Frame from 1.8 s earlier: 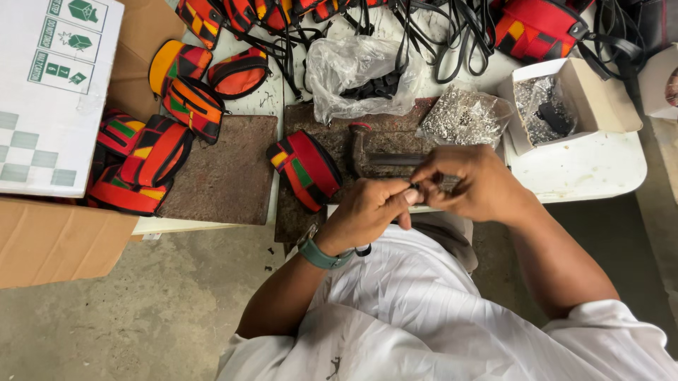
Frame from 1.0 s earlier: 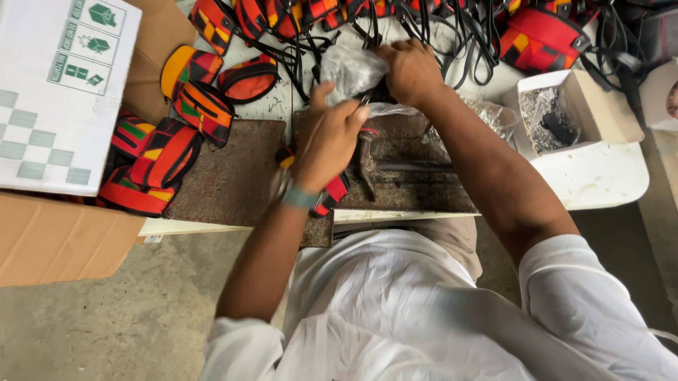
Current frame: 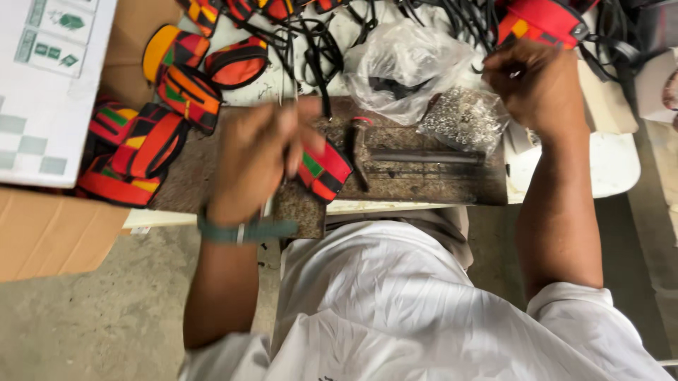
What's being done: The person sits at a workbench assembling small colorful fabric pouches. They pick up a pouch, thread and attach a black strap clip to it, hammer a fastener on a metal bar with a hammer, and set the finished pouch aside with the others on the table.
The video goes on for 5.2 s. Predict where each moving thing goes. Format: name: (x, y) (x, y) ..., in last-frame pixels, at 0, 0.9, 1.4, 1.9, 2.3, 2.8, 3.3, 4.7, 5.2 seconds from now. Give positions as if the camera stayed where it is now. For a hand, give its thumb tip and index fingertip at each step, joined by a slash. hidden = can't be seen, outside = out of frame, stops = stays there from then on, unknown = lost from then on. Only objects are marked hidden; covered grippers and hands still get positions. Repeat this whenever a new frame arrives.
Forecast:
black wrist strap with metal ring: (269, 201) (350, 207) (397, 177) (372, 202) (379, 185) (350, 199) (355, 199) (365, 182) (396, 153)
small black leather tab: hidden hidden hidden hidden hidden hidden hidden (440, 63) (410, 126)
left hand: (284, 120)/(309, 119) (360, 195)/(368, 191) (399, 185)/(403, 177) (381, 185)/(388, 181) (367, 153)/(370, 142) (334, 168)/(337, 160) (341, 167)/(343, 159) (363, 150)/(366, 143) (403, 135)/(401, 127)
right hand: (491, 74)/(493, 68) (471, 62)/(478, 38) (454, 113)/(460, 104) (473, 124)/(472, 113) (472, 124)/(468, 116) (589, 63)/(589, 57) (541, 78)/(544, 71) (455, 52)/(471, 24) (413, 123)/(424, 98)

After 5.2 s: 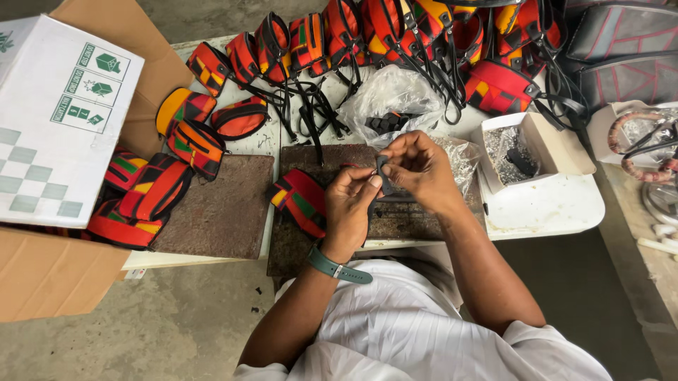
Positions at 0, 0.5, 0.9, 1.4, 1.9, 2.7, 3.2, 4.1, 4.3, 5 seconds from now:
black wrist strap with metal ring: (373, 196) (369, 185) (368, 193) (363, 203) (367, 212) (368, 255) (376, 269) (389, 255) (394, 261) (405, 249)
small black leather tab: (383, 173) (392, 174) (393, 174) (386, 178) (394, 180) (401, 230) (418, 239) (426, 253) (417, 258) (422, 244)
left hand: (378, 180)/(376, 173) (381, 183)/(372, 177) (375, 164)/(369, 163) (367, 168)/(360, 168) (357, 173)/(361, 172) (385, 227)/(390, 217) (398, 247)/(402, 232) (401, 268)/(403, 254) (404, 274)/(405, 260) (408, 260)/(410, 238)
right hand: (386, 169)/(394, 149) (390, 186)/(398, 161) (389, 212)/(409, 160) (373, 194)/(393, 161) (389, 189)/(393, 178) (406, 238)/(404, 226) (419, 251)/(420, 240) (421, 262)/(425, 253) (419, 265)/(426, 257) (429, 255)/(435, 248)

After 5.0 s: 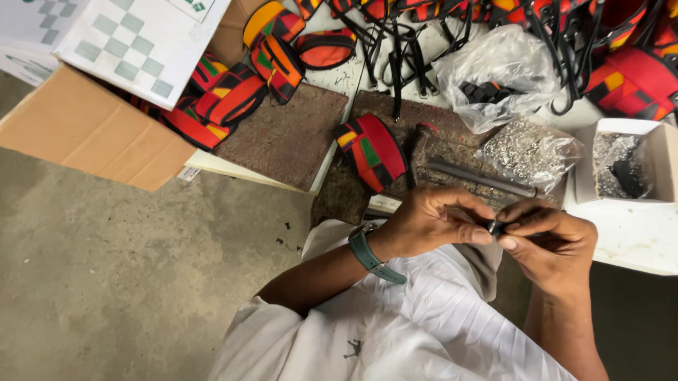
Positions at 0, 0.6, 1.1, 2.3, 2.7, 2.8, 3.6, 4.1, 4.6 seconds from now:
black wrist strap with metal ring: (482, 228) (480, 223) (474, 225) (459, 217) (465, 223) (462, 226) (459, 210) (445, 211) (483, 243)
small black leather tab: (501, 228) (496, 220) (489, 221) (487, 226) (485, 229) (493, 236) (482, 215) (465, 209) (528, 196)
left hand: (482, 239)/(491, 218) (479, 234)/(483, 218) (479, 233)/(479, 217) (462, 228)/(463, 211) (465, 233)/(469, 215) (466, 236)/(470, 217) (472, 223)/(475, 205) (462, 213)/(464, 196) (437, 193)/(439, 163)
right hand: (503, 242)/(512, 236) (495, 228)/(506, 224) (492, 222)/(501, 224) (479, 236)/(490, 222) (488, 243)/(497, 237) (490, 241)/(497, 241) (489, 230)/(500, 214) (468, 219)/(477, 194) (530, 198)/(516, 189)

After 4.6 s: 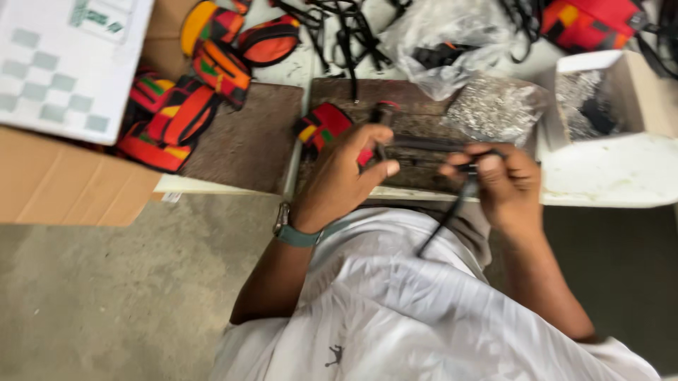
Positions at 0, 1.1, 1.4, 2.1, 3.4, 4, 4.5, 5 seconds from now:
red patterned fabric pouch: (331, 131) (363, 133) (364, 126) (363, 133) (379, 98) (376, 105) (386, 113) (377, 119)
black wrist strap with metal ring: (447, 215) (416, 193) (414, 211) (418, 218) (398, 178) (396, 181) (414, 191) (400, 201)
small black leather tab: (482, 159) (406, 131) (379, 149) (382, 162) (369, 112) (368, 122) (384, 146) (381, 153)
left hand: (393, 173)/(388, 142) (359, 147)/(368, 142) (359, 144)/(365, 138) (372, 159)/(373, 156) (363, 105)/(371, 93) (364, 111)/(376, 96) (380, 135)/(384, 125) (380, 143)/(382, 143)
right hand: (484, 161)/(469, 154) (407, 140)/(406, 134) (387, 153)/(392, 144) (384, 162)/(400, 153) (582, 104)/(586, 102) (596, 97)/(599, 96) (482, 125)/(487, 123) (395, 154)/(410, 141)

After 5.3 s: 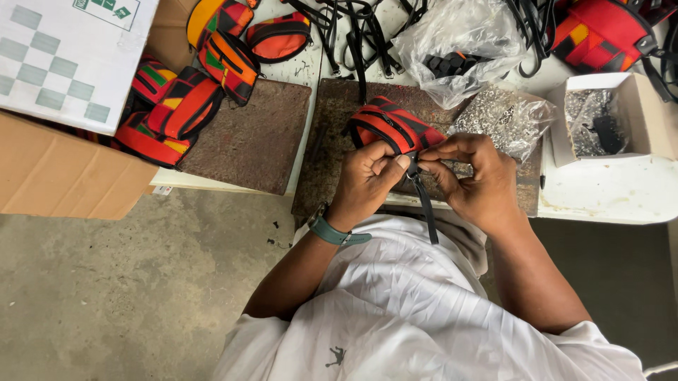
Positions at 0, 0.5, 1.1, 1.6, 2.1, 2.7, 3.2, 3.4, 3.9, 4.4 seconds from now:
red patterned fabric pouch: (394, 128) (390, 132) (404, 149) (394, 172) (395, 177) (395, 184) (393, 189) (396, 187) (440, 180) (428, 186)
black wrist strap with metal ring: (426, 207) (428, 207) (436, 220) (414, 233) (411, 239) (397, 240) (393, 249) (406, 250) (427, 238) hidden
small black leather tab: (411, 165) (419, 173) (442, 194) (409, 202) (398, 201) (398, 203) (399, 205) (399, 206) (425, 188) hidden
left hand: (406, 160)/(405, 165) (415, 169)/(409, 168) (442, 193)/(436, 187) (413, 200)/(407, 201) (397, 191)/(408, 177) (400, 171)/(401, 177) (400, 175)/(404, 177) (398, 187)/(409, 184) (430, 170)/(442, 169) (425, 167)/(429, 167)
right hand: (424, 165)/(452, 147) (425, 171)/(444, 159) (453, 189)/(450, 164) (424, 196)/(423, 171) (408, 203)/(407, 181) (392, 210)/(393, 194) (387, 219)/(389, 204) (403, 211)/(409, 196) (416, 232)/(435, 192) (439, 210)/(444, 191)

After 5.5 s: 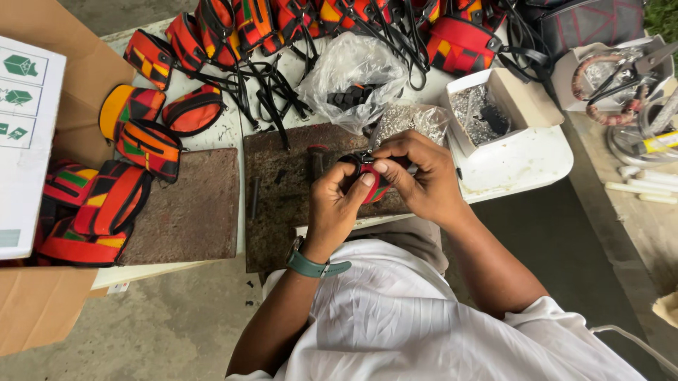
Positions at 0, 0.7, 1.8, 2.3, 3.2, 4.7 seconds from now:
black wrist strap with metal ring: (366, 158) (369, 140) (374, 107) (373, 102) (358, 125) (374, 118)
small black leather tab: (367, 167) (368, 160) (363, 169) (367, 166) (369, 166) (369, 190)
left hand: (369, 177)/(368, 177) (360, 176)/(358, 179) (357, 175)/(359, 173) (361, 177)/(360, 180) (357, 174)/(361, 180) (369, 198)/(360, 201)
right hand: (377, 165)/(379, 157) (374, 162)/(379, 156) (373, 179)/(371, 171) (371, 182)/(375, 167) (377, 173)/(378, 160) (385, 198)/(385, 188)

